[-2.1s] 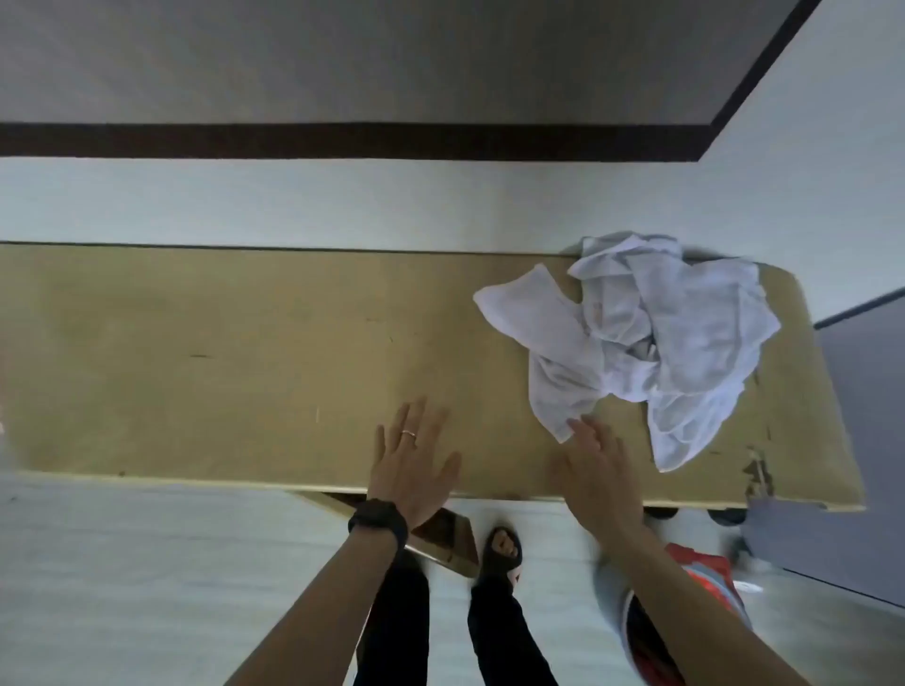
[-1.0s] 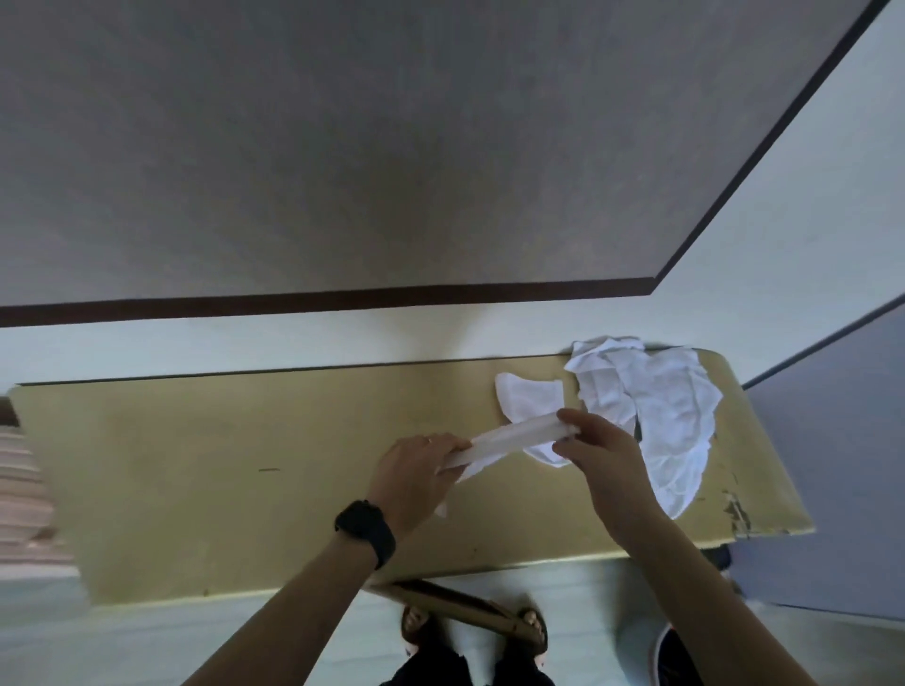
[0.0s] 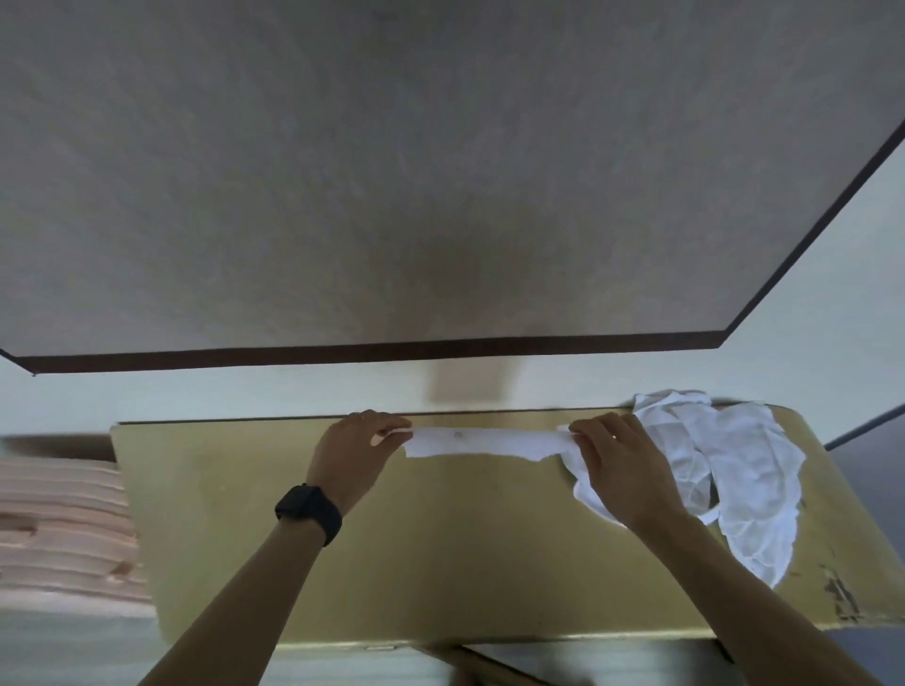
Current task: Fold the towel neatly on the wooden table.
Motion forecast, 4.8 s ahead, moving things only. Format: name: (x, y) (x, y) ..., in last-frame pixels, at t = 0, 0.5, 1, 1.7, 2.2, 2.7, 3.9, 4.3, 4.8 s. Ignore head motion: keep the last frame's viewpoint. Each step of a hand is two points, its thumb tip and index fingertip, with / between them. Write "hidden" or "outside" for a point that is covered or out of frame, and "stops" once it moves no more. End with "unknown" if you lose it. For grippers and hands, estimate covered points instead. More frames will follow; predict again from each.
small white towel: (485, 443) (483, 552) (484, 559) (483, 554) (486, 552) (483, 548) (489, 563) (487, 532) (482, 531)
left hand: (404, 430)/(409, 425) (416, 610)/(419, 603) (419, 547)/(416, 544) (416, 516)/(412, 516) (441, 531)/(427, 513) (460, 553)/(454, 519) (467, 627)/(477, 611) (468, 527)/(468, 539) (458, 513)/(457, 532)
right hand: (590, 441)/(580, 435) (576, 628)/(571, 623) (558, 546)/(558, 546) (545, 513)/(542, 512) (528, 534)/(543, 516) (506, 541)/(521, 517) (529, 628)/(525, 614) (510, 512)/(513, 526) (501, 496)/(507, 506)

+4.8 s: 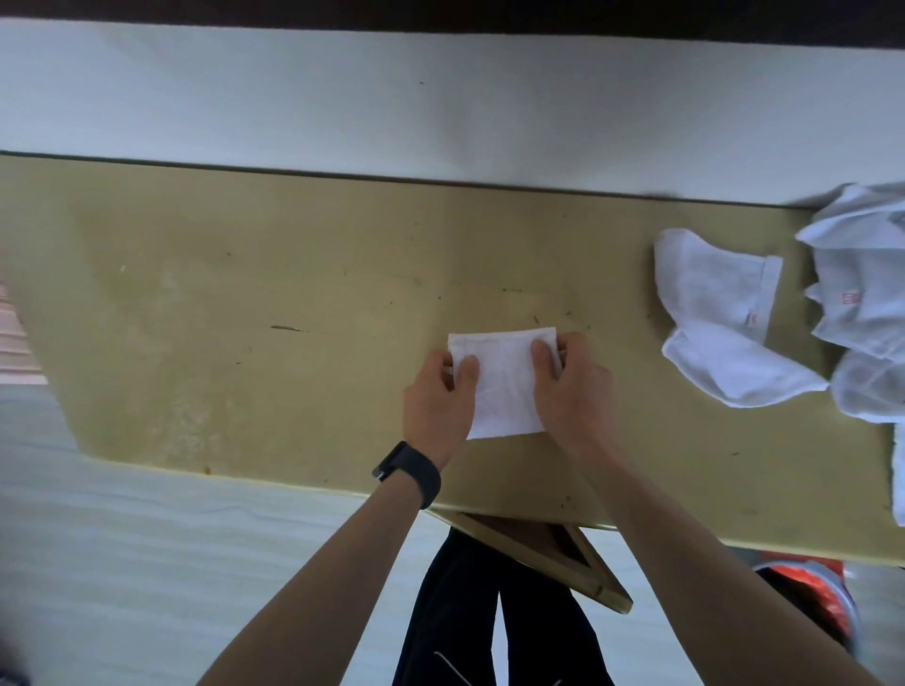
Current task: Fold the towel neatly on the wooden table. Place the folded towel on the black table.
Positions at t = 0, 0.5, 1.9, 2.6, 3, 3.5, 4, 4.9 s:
small white towel: (502, 383) (506, 382) (506, 380) (511, 388) (434, 502) outside hidden hidden
left hand: (469, 356)/(463, 382) (472, 365)/(436, 343) (480, 367)/(452, 367) (479, 371)/(456, 357) (378, 468)/(380, 451) unknown
right hand: (541, 340)/(548, 352) (554, 354)/(583, 346) (525, 367)/(562, 365) (530, 383)/(548, 370) (494, 449)/(494, 454) outside unknown

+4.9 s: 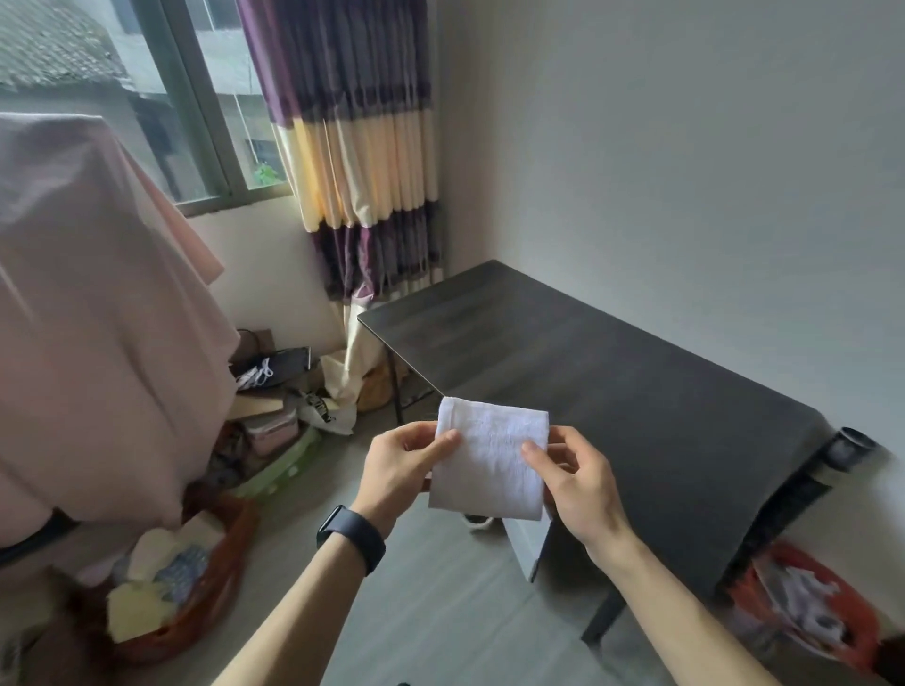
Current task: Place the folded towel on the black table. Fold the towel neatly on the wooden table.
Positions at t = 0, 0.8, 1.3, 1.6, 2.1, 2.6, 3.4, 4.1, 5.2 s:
small white towel: (489, 458) (466, 326) (476, 322) (478, 330) (479, 329) (479, 333) (477, 317) (477, 317) hidden
left hand: (458, 429)/(461, 432) (455, 315)/(452, 319) (468, 318)/(466, 320) (472, 327)/(471, 326) (459, 340)/(473, 328) (457, 340)/(470, 333) (448, 320)/(466, 311) (576, 374)/(613, 371) unknown
right hand: (525, 441)/(529, 441) (484, 327)/(486, 328) (490, 322)/(494, 325) (494, 332)/(497, 335) (469, 348)/(486, 340) (475, 352)/(484, 346) (467, 332)/(479, 325) (568, 395)/(599, 404) unknown

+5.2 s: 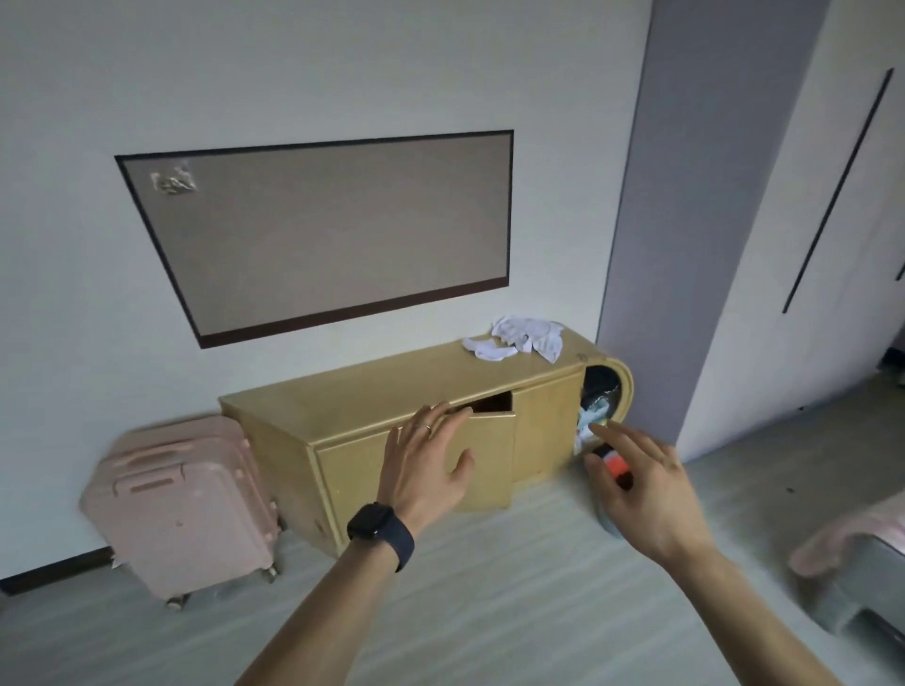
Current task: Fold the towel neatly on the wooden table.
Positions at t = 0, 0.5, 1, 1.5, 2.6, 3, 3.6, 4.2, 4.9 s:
small white towel: (488, 348) (488, 348) (488, 348) (488, 348) (478, 302) (477, 293) (460, 303) (445, 299) (463, 374)
left hand: (468, 447)/(466, 407) (497, 357)/(491, 340) (479, 347)/(476, 339) (469, 354)/(461, 350) (469, 296)/(464, 287) (469, 283)/(467, 284) (440, 296)/(439, 295) (415, 300)/(417, 297) (444, 385)/(445, 386)
right hand: (590, 457)/(592, 432) (562, 341)/(562, 330) (524, 336)/(527, 334) (504, 331)/(507, 333) (483, 299)/(478, 299) (475, 279)/(474, 276) (485, 297)/(481, 298) (477, 290)/(474, 289) (506, 379)/(502, 378)

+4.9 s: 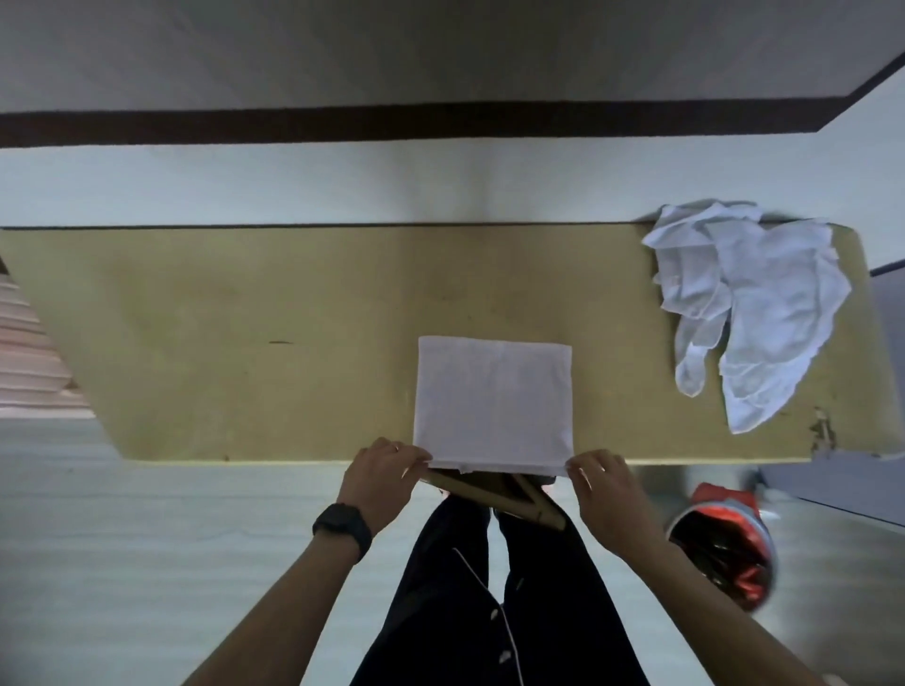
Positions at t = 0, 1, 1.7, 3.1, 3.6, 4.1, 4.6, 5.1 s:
small white towel: (493, 405) (495, 378) (499, 378) (473, 353) (473, 389) (473, 361) stops
left hand: (421, 462)/(427, 455) (427, 335)/(428, 332) (427, 340)/(421, 343) (468, 462)/(464, 412) (449, 450)/(458, 445) (447, 340)/(447, 354) (438, 316)/(439, 339) (440, 316)/(428, 339)
right hand: (582, 482)/(575, 474) (572, 346)/(568, 349) (571, 337)/(584, 339) (483, 464)/(495, 411) (511, 457)/(500, 448) (506, 338)/(507, 350) (506, 316)/(506, 333) (506, 319)/(517, 334)

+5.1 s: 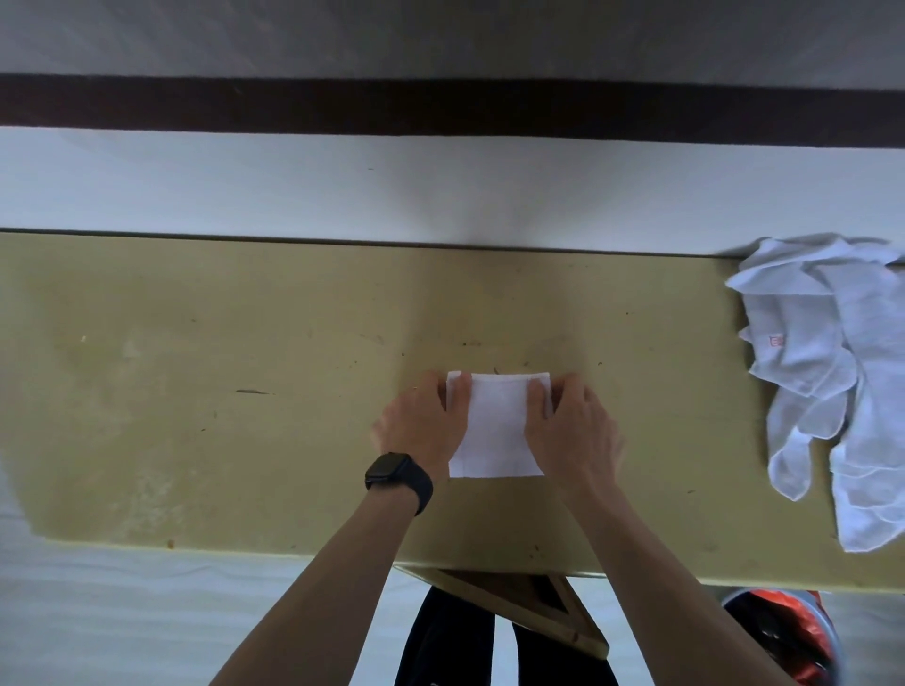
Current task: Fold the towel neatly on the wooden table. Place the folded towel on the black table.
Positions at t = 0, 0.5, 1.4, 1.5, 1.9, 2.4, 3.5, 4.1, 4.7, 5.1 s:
small white towel: (498, 424) (497, 422) (506, 424) (509, 426) (474, 439) hidden hidden hidden hidden hidden
left hand: (459, 373)/(441, 401) (487, 430)/(475, 381) (472, 404)/(461, 408) (475, 408)/(462, 407) (415, 439)/(413, 421) unknown
right hand: (547, 381)/(558, 400) (511, 430)/(529, 384) unknown

